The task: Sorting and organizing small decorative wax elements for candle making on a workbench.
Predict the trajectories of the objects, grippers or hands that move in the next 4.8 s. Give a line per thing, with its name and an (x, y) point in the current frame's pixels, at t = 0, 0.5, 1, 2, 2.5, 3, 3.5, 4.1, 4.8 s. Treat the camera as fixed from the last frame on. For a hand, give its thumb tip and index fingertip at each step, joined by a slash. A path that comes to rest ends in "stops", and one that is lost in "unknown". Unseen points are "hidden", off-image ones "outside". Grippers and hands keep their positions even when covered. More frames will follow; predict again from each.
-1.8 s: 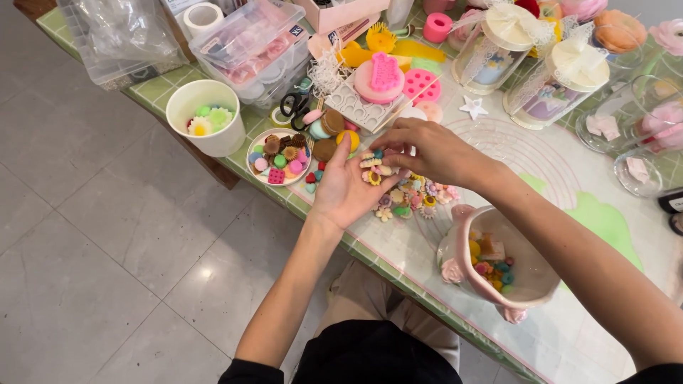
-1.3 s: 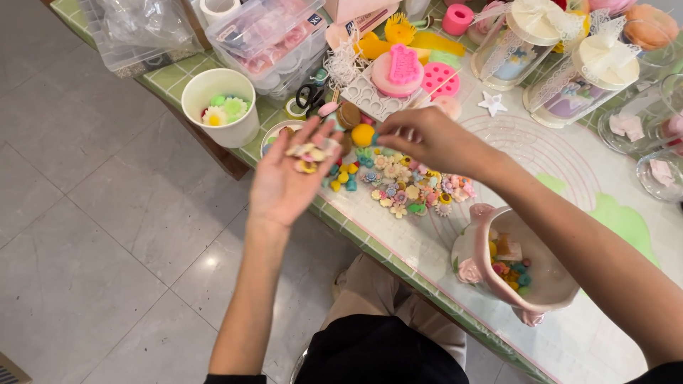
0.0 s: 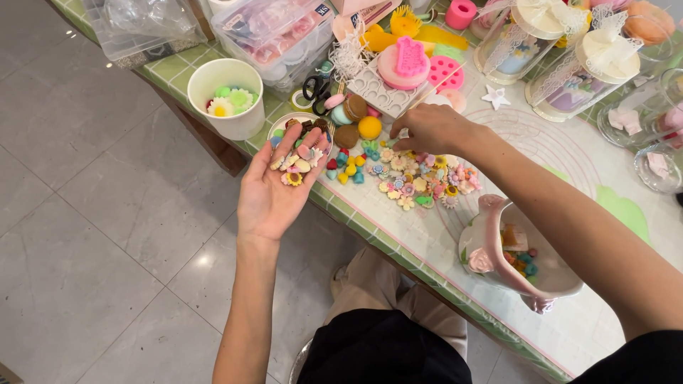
handful of pastel wax flowers: (297, 164) (262, 169) (253, 172) (367, 166) (373, 165) (413, 150) (431, 166) stops
small mint green wax piece: hidden (365, 115) (304, 145) stops
cream wax flower: hidden hidden hidden (370, 150) (411, 141) hidden hidden hidden hidden
left hand: (267, 144)/(299, 127) (235, 151)/(266, 130) (229, 153)/(261, 131) (335, 140)/(371, 134) (344, 135)/(378, 127) (394, 123)/(414, 117) (391, 112)/(418, 112) (406, 156)/(425, 136) (407, 154)/(425, 141)
right hand: (398, 151)/(397, 140) (370, 122)/(373, 120) (311, 152)/(303, 130) (380, 150)/(374, 145) (422, 135)/(416, 142) (431, 161)/(429, 159) (438, 159)/(432, 150) (561, 179)/(548, 165) (552, 314)/(603, 235)

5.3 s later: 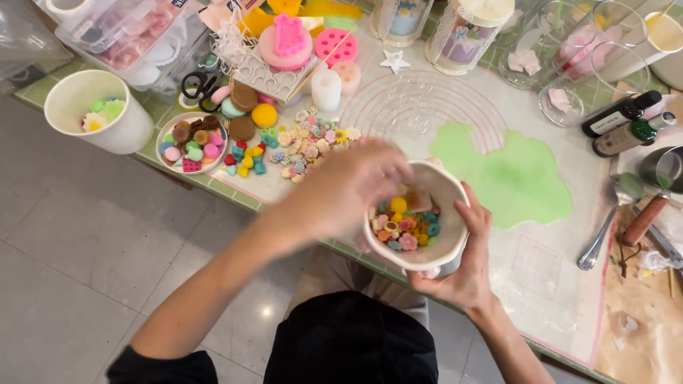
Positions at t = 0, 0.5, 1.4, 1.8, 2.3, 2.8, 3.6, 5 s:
pink ceramic pot with roses: (416, 219) (405, 228) (369, 213) (338, 209) (353, 201) (423, 201) (419, 206) (419, 206)
handful of mostly yellow wax pieces: (404, 226) (397, 225) (388, 223) (378, 210) (367, 195) (420, 164) (382, 130) (276, 150)
small blue wax piece: hidden hidden hidden hidden hidden (429, 151) (389, 111) (291, 132)
small pink wax flower: hidden hidden hidden hidden hidden hidden (392, 121) (295, 142)
round yellow wax piece: hidden hidden hidden hidden hidden hidden (404, 129) (306, 149)
small yellow wax piece: hidden hidden hidden hidden hidden hidden (382, 145) (292, 162)
left hand: (385, 189)/(396, 174) (407, 248)/(418, 211) (392, 242)/(402, 203) (373, 216)/(382, 207) (384, 209)/(394, 197) (416, 139)/(429, 147) (363, 111)/(391, 99) (255, 131)/(292, 124)
right hand: (412, 262)/(461, 200) (404, 275)/(446, 216) (384, 269)/(394, 194) (360, 260)/(344, 187) (373, 252)/(368, 175) (417, 247)/(449, 171) (418, 130)/(408, 101) (297, 136)/(269, 114)

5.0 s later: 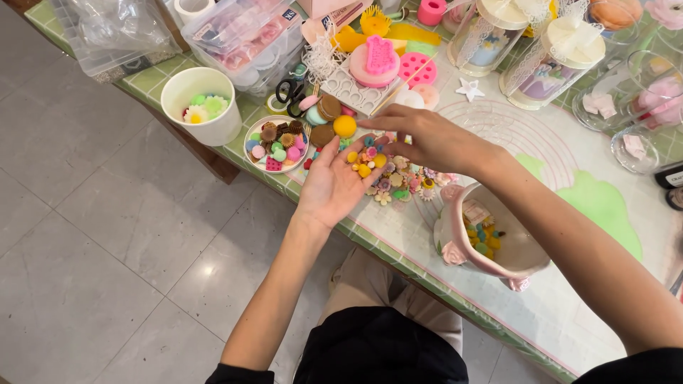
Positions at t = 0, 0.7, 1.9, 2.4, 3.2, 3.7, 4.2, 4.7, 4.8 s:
handful of mostly yellow wax pieces: (366, 159) (337, 154) (355, 165) (357, 164) (339, 166) (337, 166) (338, 174) (300, 186) (289, 186)
small blue wax piece: (369, 142) (353, 135) (339, 148) stops
small pink wax flower: (370, 153) (338, 146) (361, 155) (369, 146) hidden hidden hidden (309, 163) (298, 162)
round yellow wax piece: (380, 160) (350, 152) (368, 165) (369, 163) (350, 162) (350, 165) (350, 169) (311, 179) (300, 179)
small yellow wax piece: (364, 171) (335, 163) (354, 173) (355, 172) (339, 172) (341, 172) (339, 180) (300, 193) (291, 193)
left hand: (335, 137)/(370, 134) (306, 132)/(343, 129) (322, 139)/(359, 136) (328, 140)/(364, 136) (305, 141)/(343, 135) (296, 135)/(348, 131) (297, 145)/(338, 144) (262, 165)/(301, 152) (253, 167)/(293, 153)
right hand: (383, 148)/(360, 123) (361, 138)/(354, 128) (368, 159)/(363, 146) (376, 131)/(375, 129) (373, 108)/(350, 123) (340, 160)/(333, 156) (339, 155)/(336, 150) (347, 129)/(346, 132) (341, 118)/(336, 127)

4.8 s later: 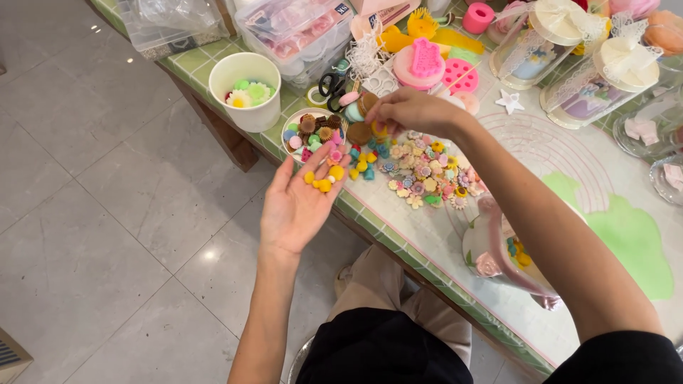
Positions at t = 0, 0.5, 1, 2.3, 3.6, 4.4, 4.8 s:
handful of mostly yellow wax pieces: (323, 178) (312, 176) (357, 170) (387, 171) (342, 174) (394, 168) (391, 150)
small pink wax flower: (335, 156) (324, 152) (376, 140) hidden hidden hidden hidden
round yellow wax piece: (336, 172) (325, 168) (371, 163) (401, 151) (247, 84) stops
small yellow wax piece: (324, 186) (314, 183) (357, 177) (390, 177) (343, 175) (406, 152) (422, 128)
left hand: (291, 156)/(331, 146) (279, 155)/(317, 143) (324, 140)/(364, 136) (356, 135)/(394, 139) (305, 142)/(346, 133) (355, 137)/(393, 134) (380, 115)/(400, 117)
right hand: (378, 117)/(371, 125) (330, 118)/(323, 110) (383, 148)/(373, 134) (395, 161)/(383, 146) (295, 79)/(289, 75) (411, 154)/(404, 149) (432, 126)/(423, 126)

